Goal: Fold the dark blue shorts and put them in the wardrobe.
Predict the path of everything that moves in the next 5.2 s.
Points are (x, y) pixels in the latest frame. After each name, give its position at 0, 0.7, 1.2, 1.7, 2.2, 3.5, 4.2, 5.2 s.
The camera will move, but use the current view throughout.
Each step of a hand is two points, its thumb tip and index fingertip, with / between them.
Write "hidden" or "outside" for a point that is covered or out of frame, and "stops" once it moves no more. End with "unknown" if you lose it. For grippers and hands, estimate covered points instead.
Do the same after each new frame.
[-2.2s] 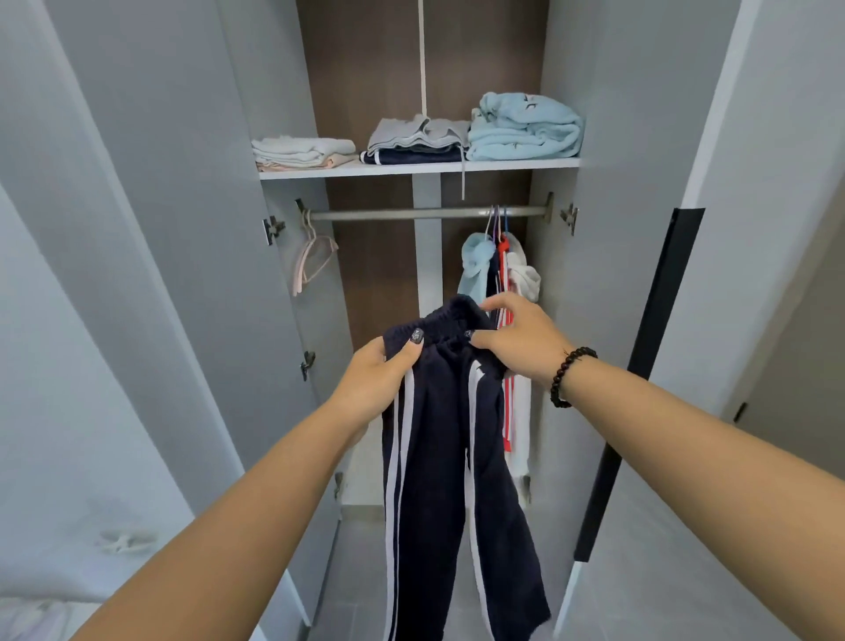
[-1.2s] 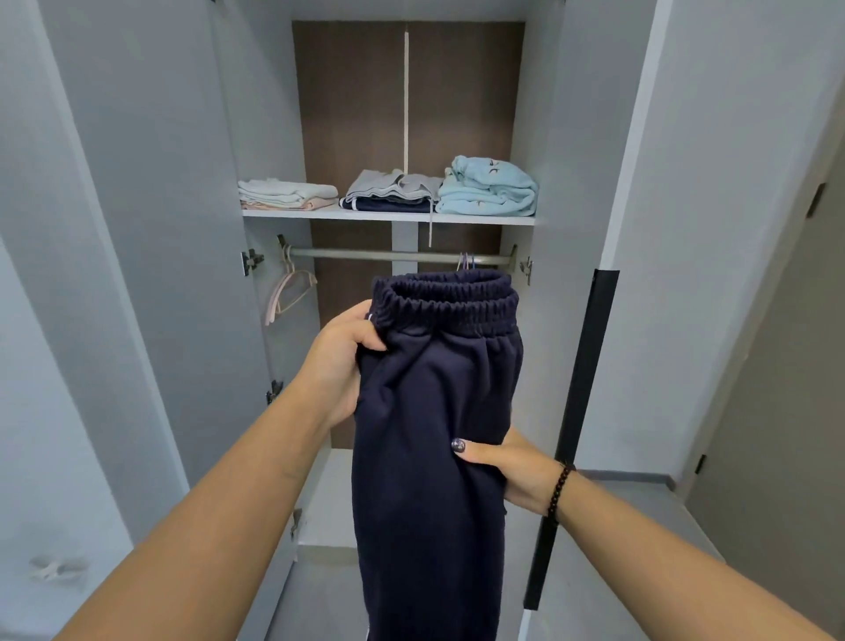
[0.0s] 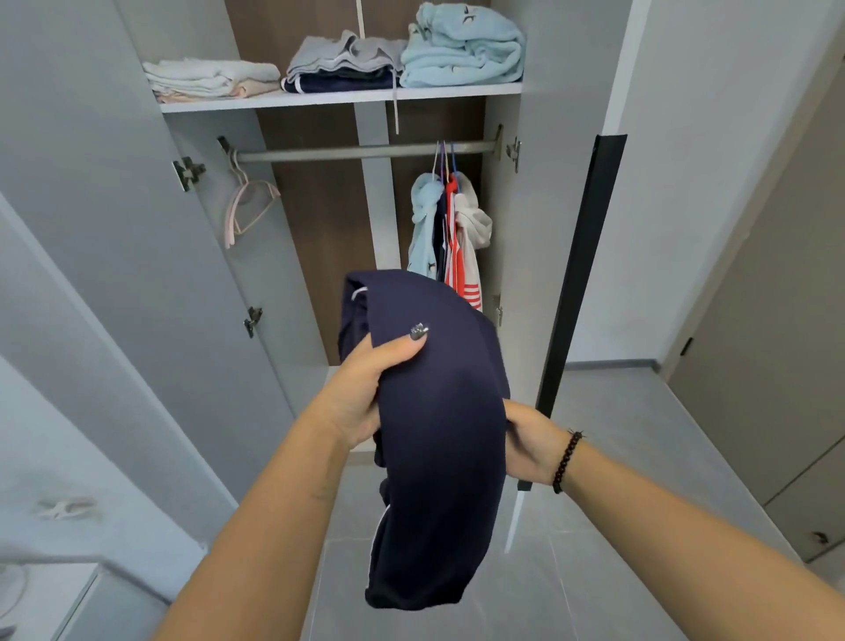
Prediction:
dark blue pants with white side stripes: (436, 416) (461, 468) (430, 463) (460, 438) (412, 418) outside hidden outside
left hand: (424, 334)/(433, 317) (419, 417)/(417, 375) (392, 366)/(395, 356) (389, 366)/(385, 362) (325, 338)/(324, 342) unknown
right hand: (472, 400)/(450, 397) (504, 344)/(502, 334) (481, 363)/(474, 354) (486, 318)/(486, 306) (452, 352)/(449, 313) outside outside outside

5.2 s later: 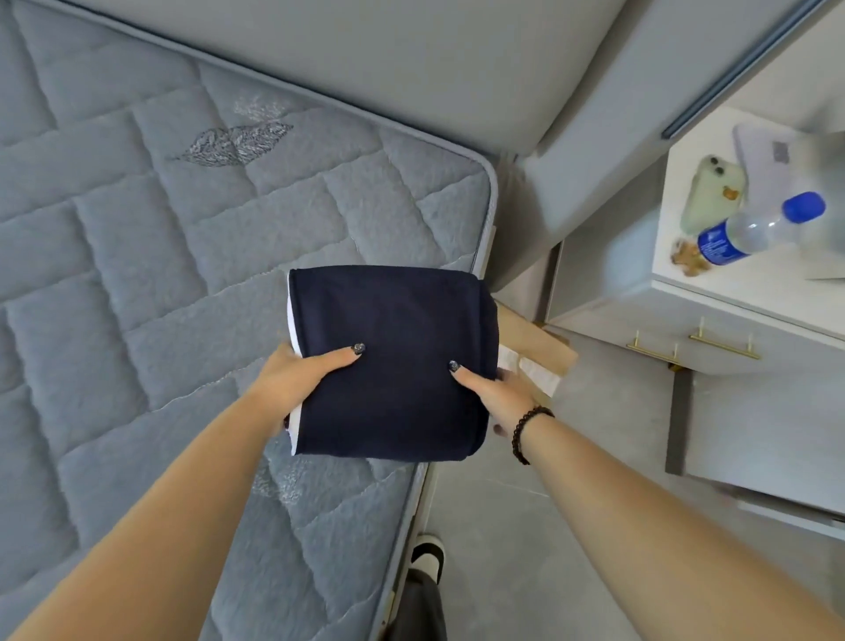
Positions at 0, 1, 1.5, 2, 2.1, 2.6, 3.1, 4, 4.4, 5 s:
dark blue pants with white side stripes: (392, 362) (662, 515) hidden hidden hidden hidden hidden hidden hidden hidden
left hand: (366, 351)/(343, 343) (658, 519)/(611, 479) unknown
right hand: (444, 365)/(463, 366) (783, 604)/(739, 532) unknown

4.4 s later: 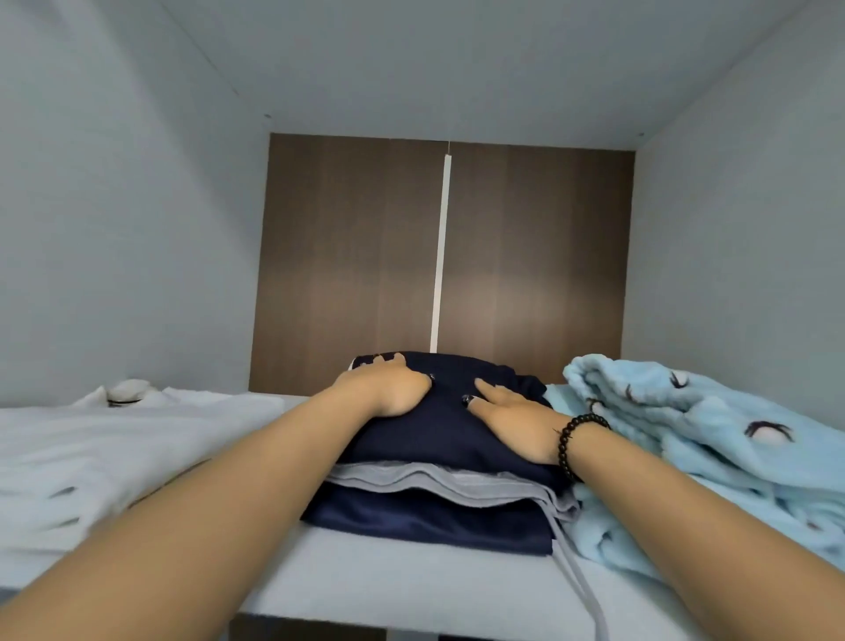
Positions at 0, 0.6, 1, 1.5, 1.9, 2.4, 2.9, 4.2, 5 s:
dark blue pants with white side stripes: (446, 416) (448, 399) (461, 403) stops
left hand: (426, 371)/(398, 354) (76, 448)/(123, 416) unknown
right hand: (464, 394)/(473, 375) (419, 516)/(432, 458) unknown

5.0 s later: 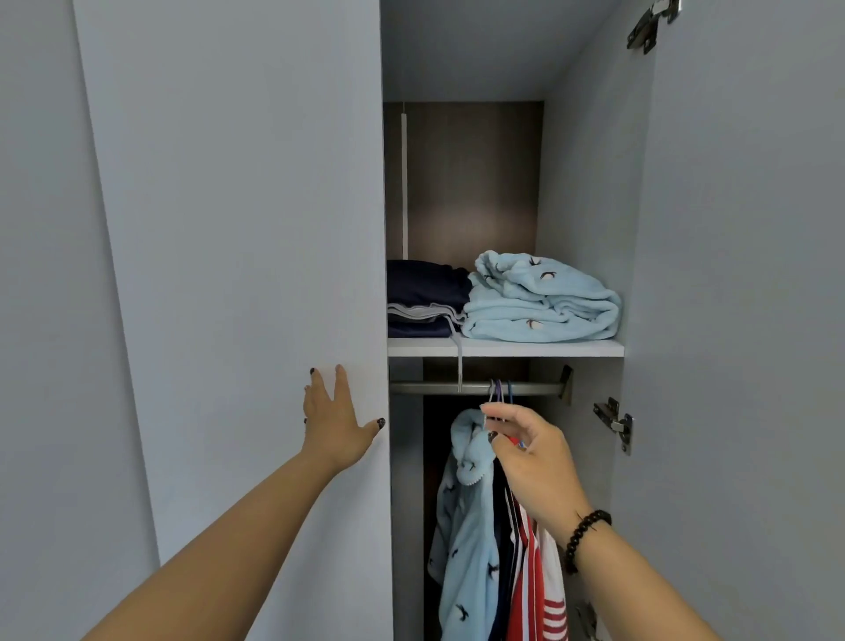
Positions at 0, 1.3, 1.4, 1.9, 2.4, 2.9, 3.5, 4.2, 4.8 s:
plain white wardrobe door: (257, 324) (297, 434) stops
white wardrobe door with black handle: (739, 324) outside outside outside (767, 447) (562, 361) (528, 339) (530, 318) (530, 325)
left hand: (381, 416)/(333, 363) outside/(560, 556) outside/(605, 577) outside outside/(617, 611) (456, 560)/(380, 512) (422, 495)/(336, 465) (407, 445)/(356, 445) (392, 457)/(348, 446)
right hand: (500, 441)/(481, 409) outside outside outside (658, 607)/(618, 617) (426, 444)/(431, 353) (407, 422)/(410, 353) (433, 403)/(417, 349) (421, 404)/(418, 349)

